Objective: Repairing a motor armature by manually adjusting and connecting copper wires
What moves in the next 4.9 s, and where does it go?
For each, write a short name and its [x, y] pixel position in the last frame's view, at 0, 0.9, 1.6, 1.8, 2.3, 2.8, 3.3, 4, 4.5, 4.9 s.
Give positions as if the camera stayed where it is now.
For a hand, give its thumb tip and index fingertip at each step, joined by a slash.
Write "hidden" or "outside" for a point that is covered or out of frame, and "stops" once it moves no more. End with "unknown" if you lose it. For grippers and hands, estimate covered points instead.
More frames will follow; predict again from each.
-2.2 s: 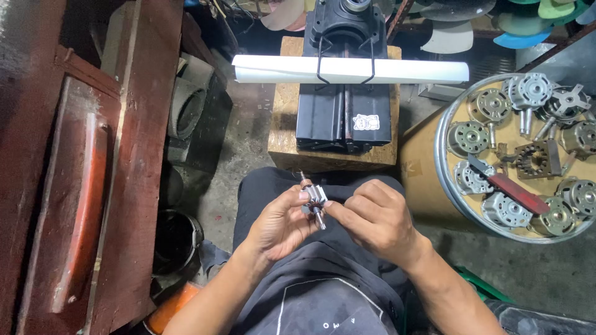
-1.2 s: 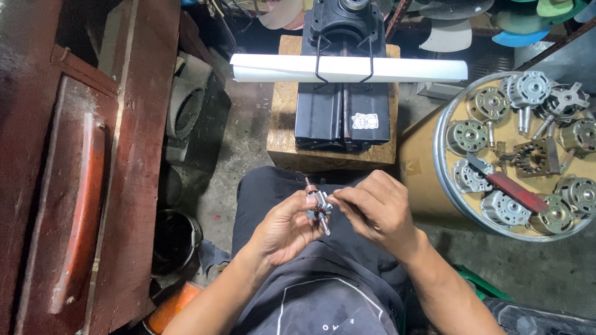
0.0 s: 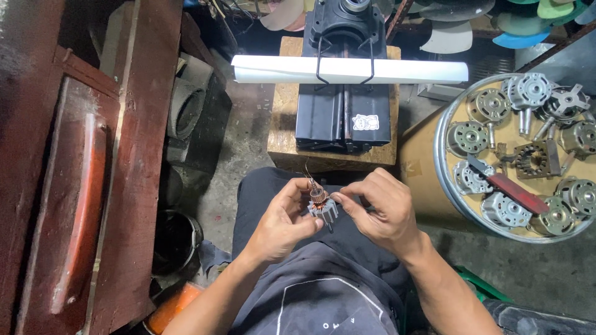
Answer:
small motor armature with copper windings: [321, 206] [323, 210] [322, 213] [319, 212] [313, 195] [315, 194] [318, 193] [319, 201] stops
left hand: [322, 223]/[319, 190] [319, 224]/[323, 194] [317, 227]/[320, 201] [316, 226]/[316, 197] [303, 210]/[316, 178] [303, 209]/[318, 181] [307, 200]/[312, 180] [319, 201]/[318, 188] [323, 205]/[322, 190] [329, 213]/[318, 186]
right hand: [337, 192]/[340, 194] [343, 189]/[350, 193] [342, 191]/[348, 194] [342, 193]/[347, 195] [337, 203]/[337, 203] [337, 217]/[335, 211] [340, 213]/[333, 208] [336, 208]/[332, 207] [337, 198]/[336, 197] [338, 199]/[336, 198]

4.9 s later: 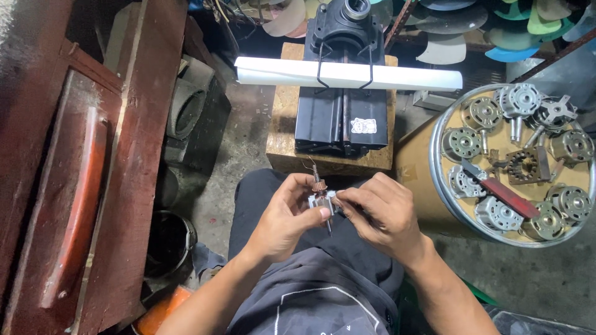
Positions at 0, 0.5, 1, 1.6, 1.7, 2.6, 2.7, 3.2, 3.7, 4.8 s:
small motor armature with copper windings: [322, 203] [325, 206] [324, 214] [322, 215] [320, 215] [318, 194] [319, 194] [317, 200] [320, 205] [325, 208]
left hand: [330, 211]/[320, 185] [326, 223]/[326, 191] [320, 228]/[326, 199] [317, 227]/[324, 198] [314, 225]/[320, 193] [307, 203]/[319, 181] [307, 200]/[318, 182] [313, 195]/[313, 190] [320, 205]/[319, 195] [318, 223]/[326, 191]
right hand: [340, 197]/[338, 196] [342, 196]/[346, 198] [346, 198]/[353, 200] [345, 198]/[351, 202] [345, 201]/[348, 203] [340, 211]/[333, 207] [340, 209]/[332, 206] [339, 208]/[336, 207] [335, 196]/[334, 194] [344, 194]/[357, 202]

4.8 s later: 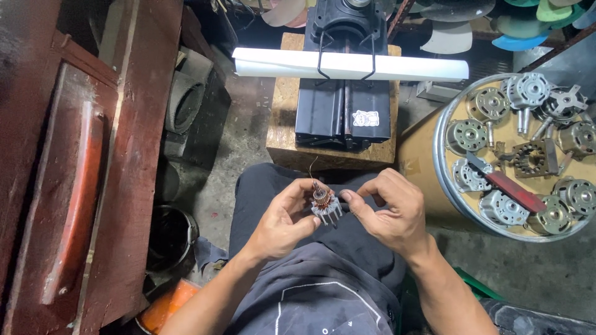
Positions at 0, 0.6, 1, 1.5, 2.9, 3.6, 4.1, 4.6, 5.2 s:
small motor armature with copper windings: [325, 205] [325, 210] [318, 196] [315, 189] [323, 206] [325, 207] stops
left hand: [318, 221]/[326, 188] [320, 223]/[325, 194] [308, 208]/[318, 178] [302, 201]/[314, 176] [320, 200]/[322, 197] [321, 202]/[325, 197] [325, 210]/[328, 197] [325, 219]/[328, 188] [318, 224]/[328, 194]
right hand: [345, 191]/[358, 199] [343, 193]/[357, 201] [340, 199]/[351, 209] [339, 208]/[340, 210] [338, 195]/[340, 192] [339, 191]/[344, 190] [335, 189]/[342, 190] [337, 191]/[348, 194] [345, 192]/[364, 200]

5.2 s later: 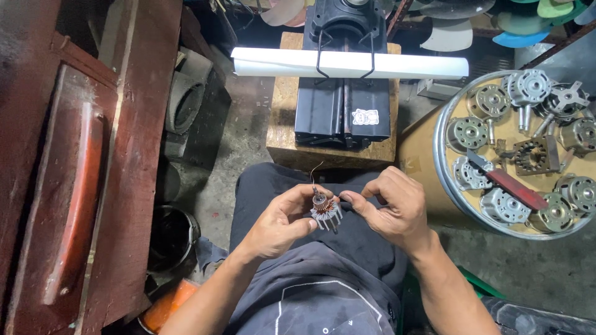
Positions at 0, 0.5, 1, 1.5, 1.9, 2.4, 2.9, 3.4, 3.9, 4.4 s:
small motor armature with copper windings: [325, 210] [323, 212] [322, 213] [321, 213] [311, 198] [313, 193] [316, 195] [317, 201] [320, 204] [323, 210]
left hand: [318, 224]/[328, 194] [318, 225]/[328, 198] [316, 224]/[326, 199] [315, 226]/[325, 199] [302, 209]/[314, 177] [302, 206]/[318, 175] [306, 195]/[313, 185] [316, 195]/[317, 192] [323, 208]/[320, 196] [326, 222]/[326, 194]
right hand: [344, 192]/[364, 199] [345, 195]/[364, 203] [345, 194]/[363, 203] [346, 197]/[364, 208] [341, 207]/[338, 205] [340, 212]/[332, 210] [338, 210]/[330, 210] [334, 197]/[332, 198] [334, 193]/[334, 193] [335, 195]/[337, 195]

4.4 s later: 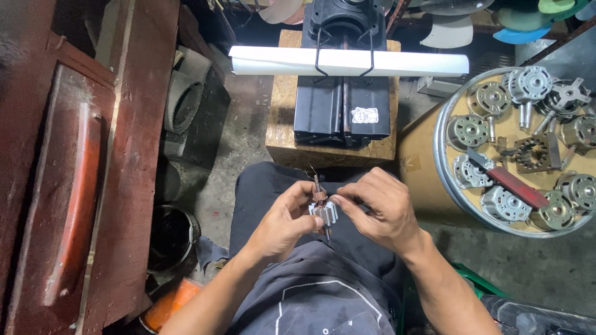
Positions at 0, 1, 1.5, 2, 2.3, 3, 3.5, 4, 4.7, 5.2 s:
small motor armature with copper windings: [322, 209] [319, 216] [321, 220] [321, 220] [319, 219] [315, 215] [311, 197] [312, 196] [313, 193] [315, 192]
left hand: [325, 222]/[325, 193] [311, 230]/[329, 198] [312, 229]/[328, 203] [314, 230]/[329, 209] [313, 231]/[325, 208] [309, 227]/[318, 198] [301, 211]/[316, 178] [301, 210]/[319, 179] [301, 208]/[320, 178] [302, 204]/[320, 179]
right hand: [334, 194]/[336, 194] [344, 198]/[355, 205] [346, 204]/[356, 210] [347, 204]/[358, 212] [347, 205]/[358, 213] [345, 208]/[352, 215] [340, 213]/[333, 208] [342, 210]/[335, 207] [338, 214]/[332, 210] [339, 212]/[331, 210]

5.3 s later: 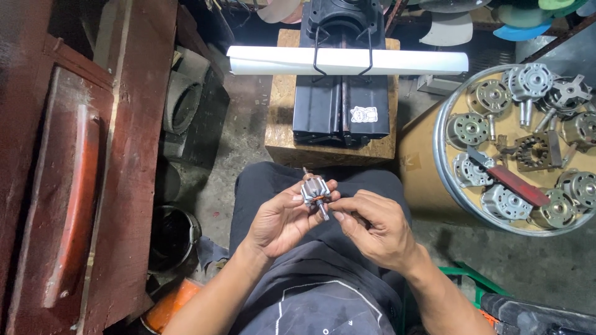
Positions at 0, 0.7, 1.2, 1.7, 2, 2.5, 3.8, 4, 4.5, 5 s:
small motor armature with copper windings: [315, 191] [317, 199] [318, 200] [317, 196] [320, 203] [323, 207] [311, 200] [308, 187] [316, 175] [319, 182]
left hand: [303, 201]/[317, 180] [311, 194]/[313, 188] [317, 199]/[320, 189] [325, 208]/[315, 181] [327, 219]/[321, 186] [319, 218]/[327, 187] [302, 213]/[316, 180] [298, 199]/[313, 172] [306, 187]/[324, 164] [307, 191]/[324, 172]
right hand: [338, 211]/[329, 208] [332, 197]/[331, 196] [333, 193]/[330, 192] [335, 196]/[333, 195] [337, 194]/[333, 193] [340, 197]/[346, 198] [337, 203]/[337, 204] [333, 202]/[327, 199] [335, 197]/[329, 192] [337, 202]/[331, 197]

